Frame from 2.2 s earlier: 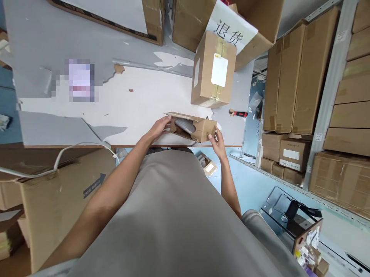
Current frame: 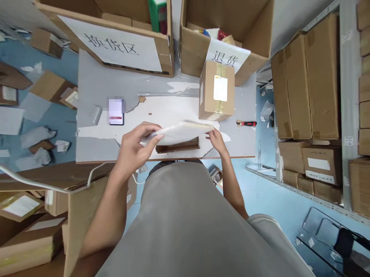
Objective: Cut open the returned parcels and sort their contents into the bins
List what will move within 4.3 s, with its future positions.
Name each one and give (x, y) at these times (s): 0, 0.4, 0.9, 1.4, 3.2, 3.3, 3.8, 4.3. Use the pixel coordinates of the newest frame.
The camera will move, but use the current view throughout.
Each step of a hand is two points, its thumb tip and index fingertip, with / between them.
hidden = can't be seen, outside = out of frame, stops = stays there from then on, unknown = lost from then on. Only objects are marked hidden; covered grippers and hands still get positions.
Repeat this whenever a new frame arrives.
blue and white book: (180, 130) (174, 124) (179, 130) (181, 125) (175, 127) (177, 127) (163, 117) (156, 114)
white translucent wrapping sleeve: (180, 130) (174, 124) (178, 130) (180, 126) (186, 120) (191, 120) (217, 118) (211, 133)
left hand: (163, 135)/(161, 131) (160, 125)/(160, 119) (160, 131)/(162, 132) (186, 141)/(166, 118) unknown
right hand: (207, 126)/(201, 124) (192, 133)/(191, 126) (202, 127)/(197, 126) (194, 127)/(196, 118) (192, 121)/(191, 121) (196, 121)/(194, 121) (223, 121)/(228, 115) (222, 132)/(225, 125)

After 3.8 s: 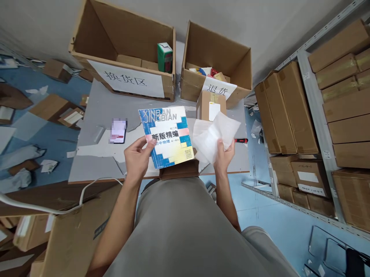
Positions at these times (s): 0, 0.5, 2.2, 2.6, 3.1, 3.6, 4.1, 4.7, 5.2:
small flat cardboard box: (179, 168) (179, 168) (179, 168) (179, 168) (179, 168) (179, 168) (179, 168) (179, 168) (173, 147)
blue and white book: (168, 137) (164, 134) (161, 128) (170, 133) (180, 132) (184, 130) (184, 138) (198, 70) (198, 70)
white translucent wrapping sleeve: (214, 137) (209, 149) (172, 167) (179, 168) (179, 168) (179, 168) (179, 168) (179, 168) (174, 137)
left hand: (158, 140)/(153, 136) (150, 139)/(147, 135) (155, 141)/(156, 141) (160, 144)/(156, 141) (178, 147)/(169, 136) (171, 145)/(167, 139) (178, 144)/(172, 141) (156, 96)/(157, 94) (166, 160)/(161, 156)
right hand: (219, 140)/(223, 134) (219, 149)/(221, 143) (182, 163)/(176, 158) (202, 161)/(197, 152) (189, 152)/(185, 146) (192, 148)/(193, 145) (200, 147)/(200, 145) (214, 117)/(212, 116) (193, 160)/(192, 154)

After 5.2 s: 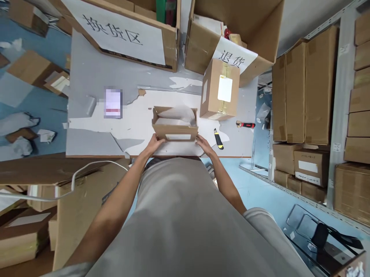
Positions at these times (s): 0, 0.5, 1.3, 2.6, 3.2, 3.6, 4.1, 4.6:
small flat cardboard box: (175, 126) (179, 122) (178, 133) (224, 241) (194, 264) hidden hidden hidden
white translucent wrapping sleeve: (176, 115) (180, 107) (183, 121) hidden hidden hidden hidden hidden
left hand: (166, 140)/(162, 136) (165, 134)/(162, 131) (165, 147)/(161, 137) (210, 227)/(219, 218) unknown
right hand: (195, 142)/(194, 135) (191, 134)/(194, 135) (186, 151)/(191, 143) (210, 252)/(209, 246) (189, 261)/(186, 258) (214, 210)/(212, 208) (208, 154)/(209, 153) (233, 109)/(229, 111)

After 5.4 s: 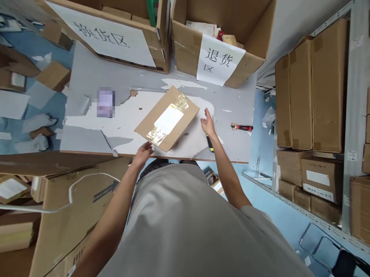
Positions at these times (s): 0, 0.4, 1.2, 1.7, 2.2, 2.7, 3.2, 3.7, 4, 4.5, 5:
large taped cardboard box with white labels: (168, 119) (165, 130) (165, 127) (164, 126) (166, 138) (180, 138) (152, 139) (145, 138) (167, 139) (172, 130) (170, 137)
left hand: (154, 148)/(152, 138) (144, 146)/(144, 138) (131, 133)/(136, 135) (133, 139)/(132, 135) (137, 138)/(135, 134) (158, 155)/(162, 144) (121, 143)/(121, 142) (116, 144)/(117, 145) (136, 140)/(137, 138) (142, 145)/(141, 140) (140, 137)/(138, 133)
right hand: (198, 116)/(202, 108) (192, 142)/(193, 135) (189, 142)/(190, 138) (188, 146)/(191, 140) (193, 144)/(196, 141) (211, 145)/(210, 146) (177, 143)/(180, 142) (156, 143)/(162, 140) (192, 139)/(195, 138) (193, 148)/(199, 147) (204, 136)/(203, 137)

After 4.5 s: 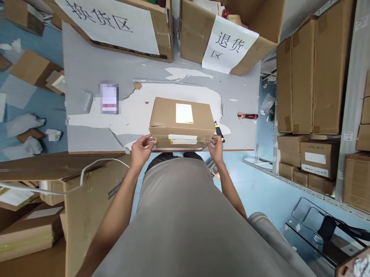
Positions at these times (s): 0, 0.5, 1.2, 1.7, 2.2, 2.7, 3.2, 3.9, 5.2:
large taped cardboard box with white labels: (182, 123) (181, 129) (180, 130) (177, 129) (175, 129) (177, 128) (179, 129) (169, 131) (176, 131)
yellow and black utility knife: (219, 132) (219, 132) (212, 123) (92, 130) (68, 124) (89, 121) (220, 122) (229, 128) (157, 135)
left hand: (157, 140)/(154, 135) (155, 132)/(151, 128) (157, 136)/(156, 129) (159, 136)/(161, 127) (160, 136)/(161, 127) (159, 134)/(159, 127) (157, 133)/(154, 125) (143, 132)/(141, 126) (164, 115)/(165, 112)
right hand: (206, 139)/(211, 137) (215, 127)/(213, 128) (222, 124)/(220, 122) (169, 136)/(165, 131) (174, 131)/(167, 129) (167, 129)/(162, 129) (224, 131)/(218, 133) (208, 133)/(203, 132) (206, 133)/(211, 121)

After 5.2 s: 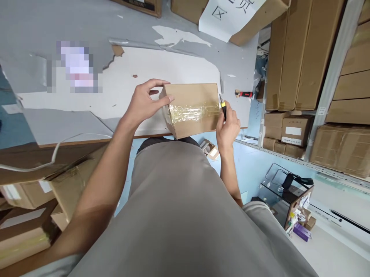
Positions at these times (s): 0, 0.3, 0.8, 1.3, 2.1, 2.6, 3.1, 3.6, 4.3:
large taped cardboard box with white labels: (191, 110) (190, 109) (188, 108) (188, 109) (187, 110) (187, 110) (192, 107) (181, 107) (178, 107)
yellow and black utility knife: (223, 109) (180, 122) (174, 116) (174, 125) (184, 139) (187, 138) (225, 118) (216, 116) (215, 104)
left hand: (175, 91)/(170, 87) (173, 93)/(170, 86) (173, 96)/(170, 88) (173, 98)/(167, 90) (140, 82)/(131, 72) (109, 70)/(89, 58) (220, 106)/(213, 88) (215, 106)/(205, 95) (213, 106)/(207, 94)
right hand: (220, 111)/(222, 99) (176, 125)/(177, 111) (172, 124)/(177, 116) (180, 132)/(179, 130) (180, 142)/(186, 129) (183, 140)/(183, 126) (224, 122)/(223, 111) (218, 121)/(212, 107) (216, 111)/(214, 99)

